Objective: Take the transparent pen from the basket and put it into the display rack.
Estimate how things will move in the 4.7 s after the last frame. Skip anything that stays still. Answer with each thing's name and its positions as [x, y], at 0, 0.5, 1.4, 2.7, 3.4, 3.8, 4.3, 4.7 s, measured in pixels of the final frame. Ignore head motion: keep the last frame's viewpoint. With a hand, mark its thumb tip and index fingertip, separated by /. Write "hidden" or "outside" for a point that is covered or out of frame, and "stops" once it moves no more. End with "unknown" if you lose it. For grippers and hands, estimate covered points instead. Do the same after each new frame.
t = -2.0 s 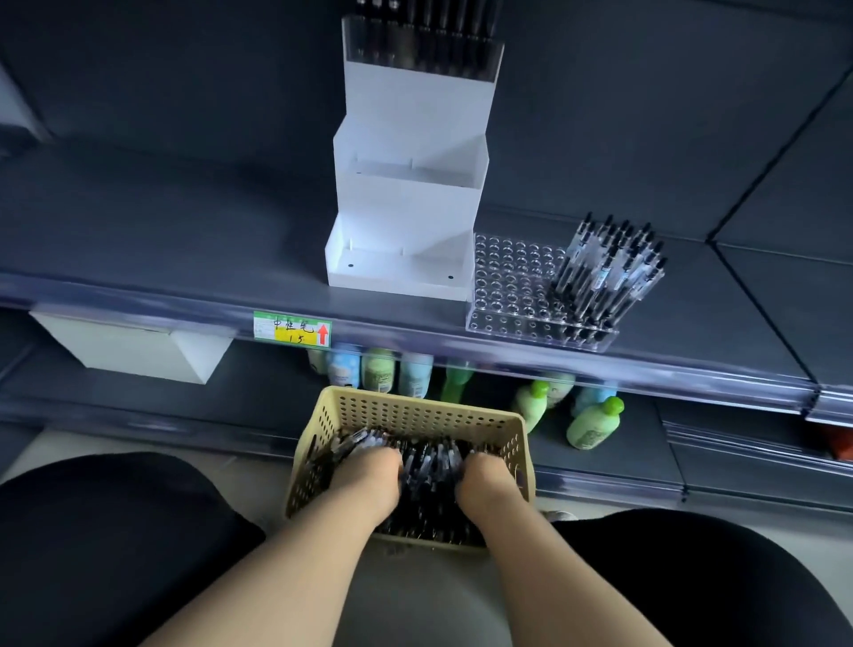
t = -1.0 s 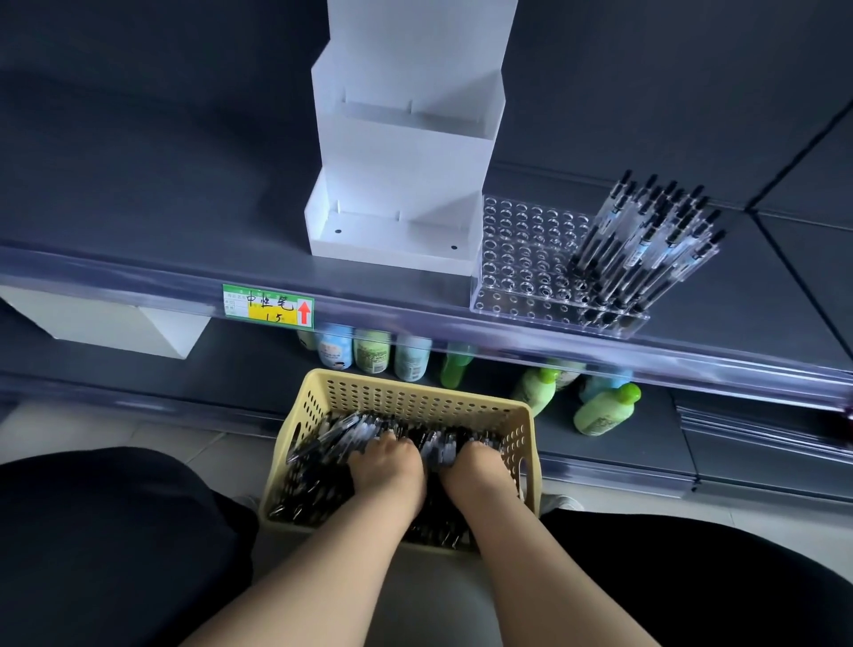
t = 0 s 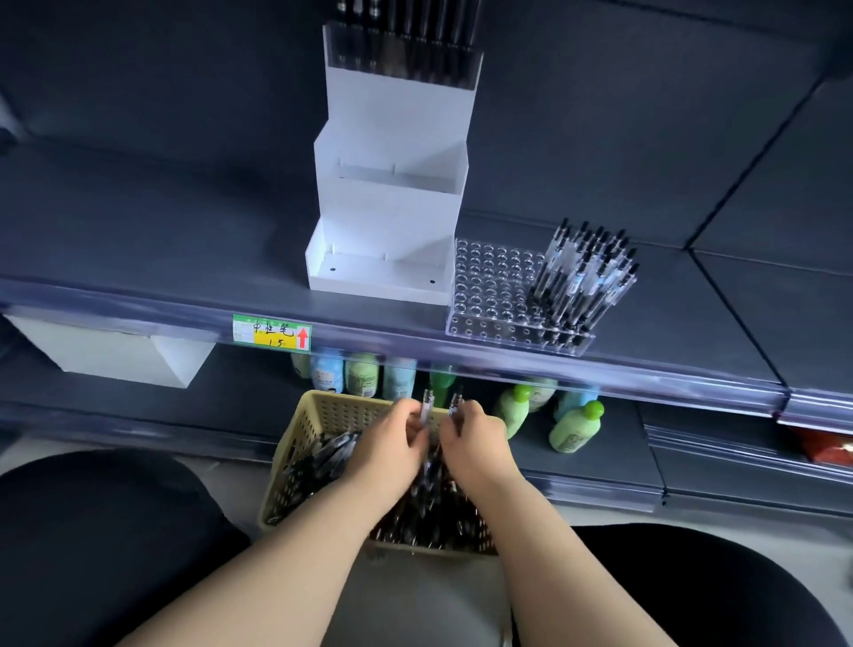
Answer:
transparent pen with black grip: [425, 418] [492, 297] [533, 231] [562, 244] [560, 276] [563, 283] [558, 288] hidden
transparent pen with black grip: [453, 412] [556, 256] [568, 246] hidden hidden hidden hidden hidden
left hand: [430, 421]/[425, 403] [500, 293]/[509, 219] [546, 219]/[554, 168] [574, 250]/[574, 215] [565, 283]/[563, 275] [567, 286]/[561, 282] [549, 286]/[546, 277] [445, 326]/[453, 300]
right hand: [447, 413]/[453, 412] [585, 213]/[577, 221] [569, 218]/[582, 216] [584, 227]/[569, 226] [592, 223]/[578, 228] [589, 226]/[575, 230] [596, 226]/[583, 229] [502, 361]/[492, 356]

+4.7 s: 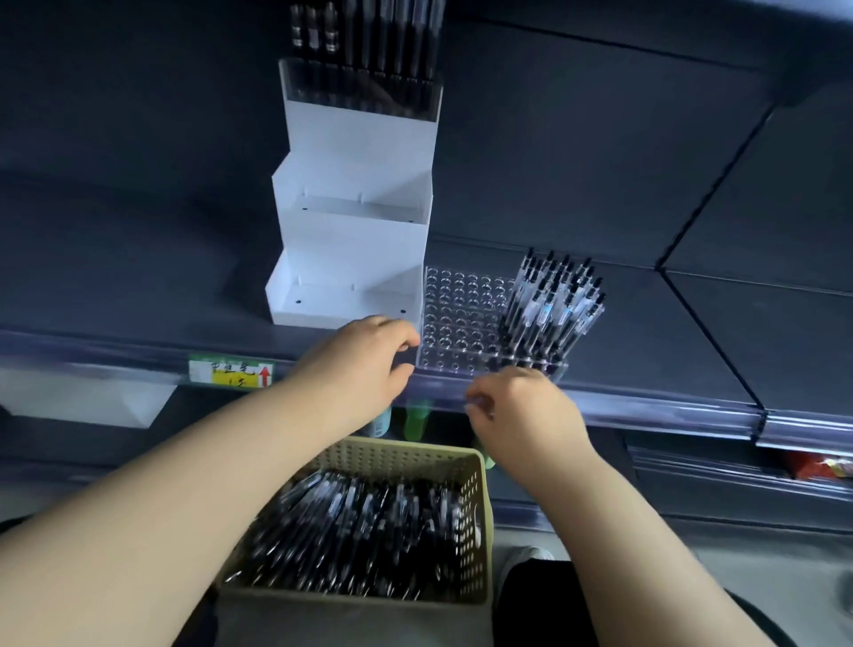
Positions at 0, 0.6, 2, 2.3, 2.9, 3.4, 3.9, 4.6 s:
transparent pen with black grip: hidden hidden hidden hidden [392, 454] [442, 276] [487, 231] [492, 240]
transparent pen with black grip: hidden hidden [410, 492] [432, 490] [427, 459] [542, 249] [554, 262] [558, 271]
left hand: [412, 360]/[420, 332] [333, 498]/[351, 486] [369, 525]/[353, 516] [357, 529]/[340, 508] [387, 495]/[386, 479] [459, 304]/[454, 263] [491, 254]/[496, 231] [501, 258]/[501, 236]
right hand: [472, 395]/[463, 388] [426, 533]/[427, 528] [401, 520]/[409, 540] [422, 518]/[425, 534] [415, 470]/[417, 462] [558, 229]/[562, 214] [574, 208]/[568, 227] [560, 219]/[567, 238]

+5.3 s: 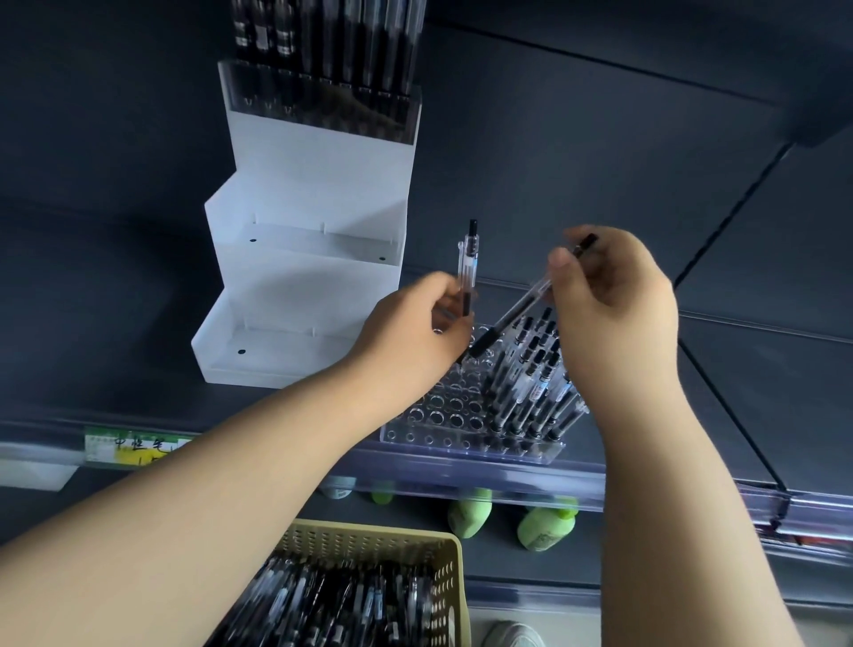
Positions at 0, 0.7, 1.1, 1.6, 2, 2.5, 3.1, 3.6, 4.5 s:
transparent pen with black grip: [468, 293] [455, 310] [449, 306] [442, 299] [444, 299] [443, 303] [455, 313] [476, 324] [486, 347]
transparent pen with black grip: [528, 299] [503, 320] [489, 321] [482, 334] [472, 339] [484, 342] [488, 350] [489, 345] hidden
left hand: [472, 318]/[478, 295] [465, 304]/[466, 292] [458, 301]/[459, 291] [451, 294]/[453, 283] [453, 294]/[454, 282] [452, 294]/[454, 283] [463, 308]/[467, 297] [482, 324]/[483, 307] [497, 353]/[494, 345]
right hand: [559, 247]/[559, 239] [512, 270]/[507, 265] [494, 274]/[494, 267] [480, 292]/[481, 277] [496, 288]/[483, 279] [509, 288]/[492, 289] [524, 289]/[512, 310] [519, 283]/[504, 307] [531, 289]/[511, 302]

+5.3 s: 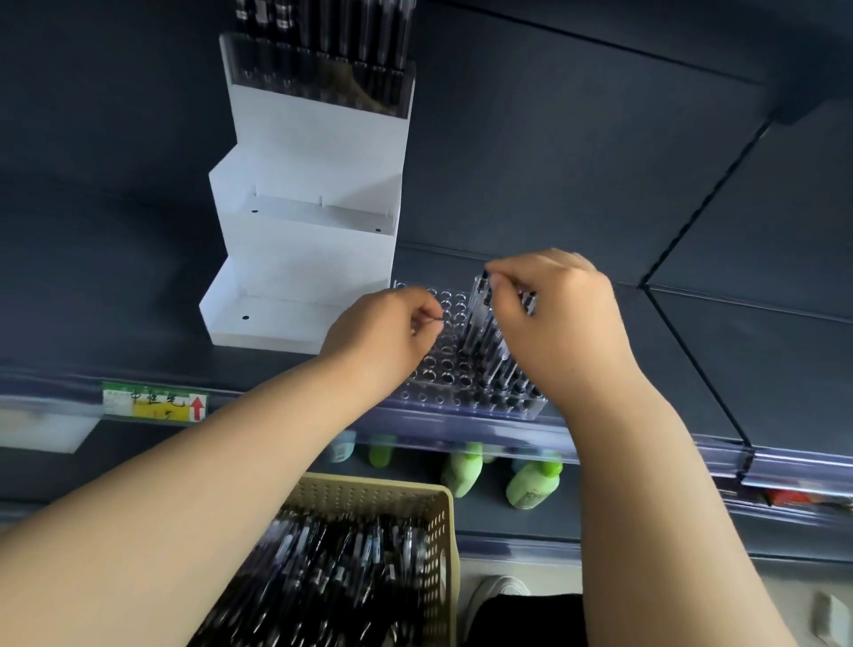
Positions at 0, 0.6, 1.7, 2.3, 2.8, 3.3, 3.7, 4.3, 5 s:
transparent pen with black grip: hidden hidden hidden [346, 525] [363, 479] [465, 287] [469, 290] [465, 295] [485, 316]
transparent pen with black grip: hidden hidden hidden [386, 522] [390, 480] [501, 280] [493, 297] [493, 314] hidden
left hand: [437, 318]/[441, 312] [307, 502]/[315, 493] [350, 534]/[353, 518] [348, 512]/[338, 502] [372, 446]/[366, 427] [482, 269]/[481, 251] [484, 263]/[480, 248] [483, 269]/[475, 255] [502, 301]/[500, 285]
right hand: [503, 272]/[486, 268] [395, 506]/[387, 503] [374, 527]/[381, 536] [384, 497]/[380, 509] [416, 427]/[414, 424] [524, 220]/[522, 215] [504, 249]/[502, 243] [518, 268]/[498, 257] [523, 273]/[496, 261]

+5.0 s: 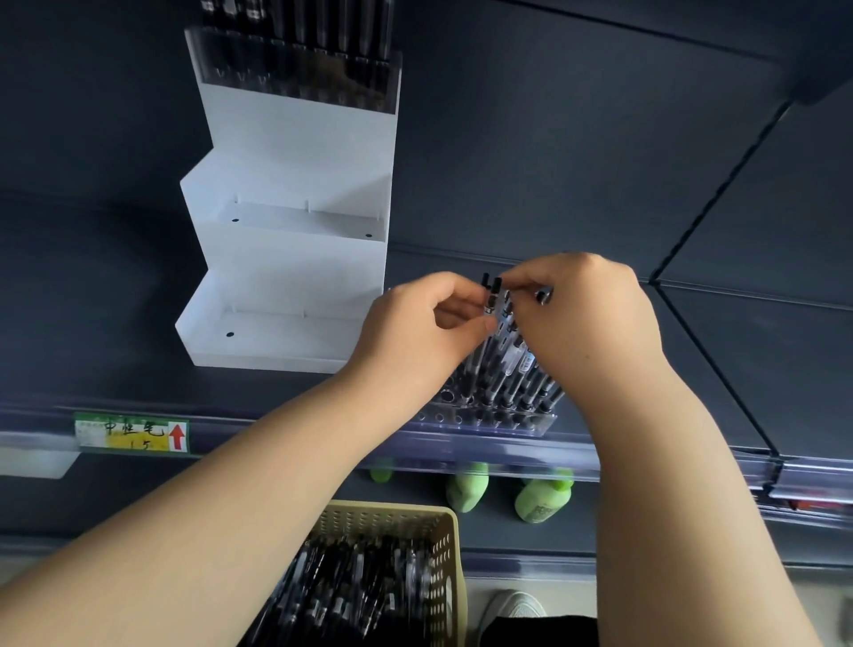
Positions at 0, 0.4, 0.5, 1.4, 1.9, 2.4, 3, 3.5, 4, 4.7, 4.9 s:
transparent pen with black grip: [482, 334] [482, 355] [484, 357] [478, 359] hidden hidden hidden hidden hidden hidden hidden
transparent pen with black grip: hidden hidden hidden hidden hidden hidden hidden hidden [265, 544] [310, 502] [349, 420]
transparent pen with black grip: hidden hidden hidden hidden hidden hidden hidden hidden hidden [342, 512] [399, 411]
left hand: [501, 316]/[499, 299] [495, 351]/[491, 339] [496, 354]/[492, 344] [415, 349]/[430, 331] [339, 395]/[359, 372] [254, 557]/[283, 539] [250, 582]/[258, 571] [264, 576]/[270, 557] [258, 564]/[248, 573] [317, 503]/[312, 483] [370, 414]/[359, 402]
right hand: [524, 283]/[493, 270] [526, 289]/[489, 276] [524, 289]/[487, 277] [526, 291]/[487, 280] [450, 383]/[419, 362] [375, 590]/[350, 568] [294, 596]/[299, 592] [285, 559]/[303, 590] [259, 590]/[256, 612] [330, 487]/[352, 472] [421, 353]/[429, 347]

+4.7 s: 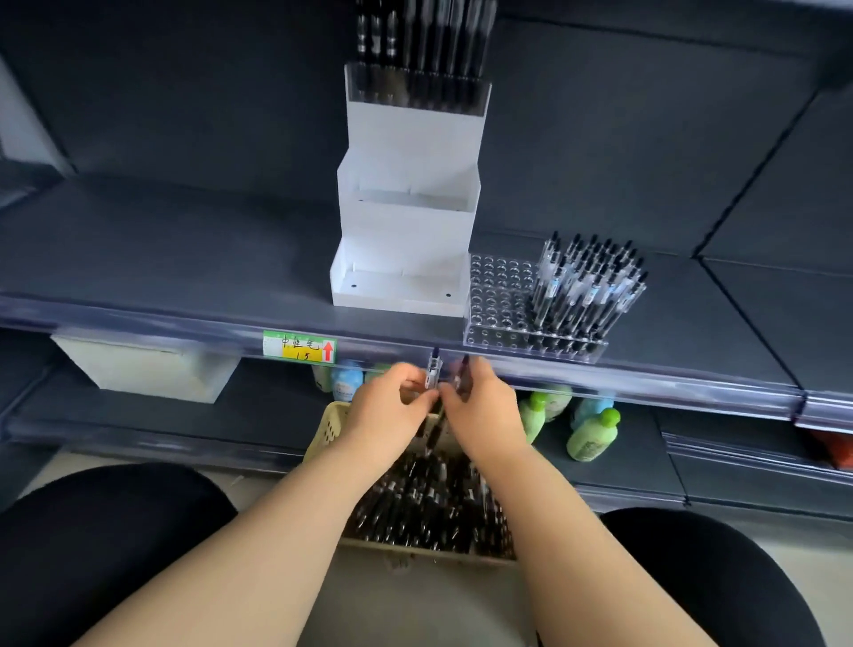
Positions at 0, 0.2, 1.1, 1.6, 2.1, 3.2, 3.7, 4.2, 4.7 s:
transparent pen with black grip: [431, 387] [468, 318] [507, 230] [513, 229] [496, 228] [515, 236] [533, 249] [530, 275] [529, 277]
transparent pen with black grip: [450, 398] [508, 304] [533, 238] [522, 261] [518, 259] [531, 261] [540, 260] hidden hidden
left hand: [437, 386]/[430, 376] [482, 315]/[475, 307] [519, 232]/[512, 224] [525, 229]/[519, 223] [506, 225]/[501, 220] [526, 235]/[520, 226] [540, 254]/[538, 240] [535, 282]/[531, 271] [533, 281]/[528, 272]
right hand: [443, 379]/[455, 374] [520, 271]/[523, 270] [541, 203]/[536, 203] [549, 212]/[535, 210] [531, 224]/[500, 218] [556, 218]/[531, 224] [568, 216]/[541, 222] [574, 219]/[543, 222] [577, 218]/[545, 218]

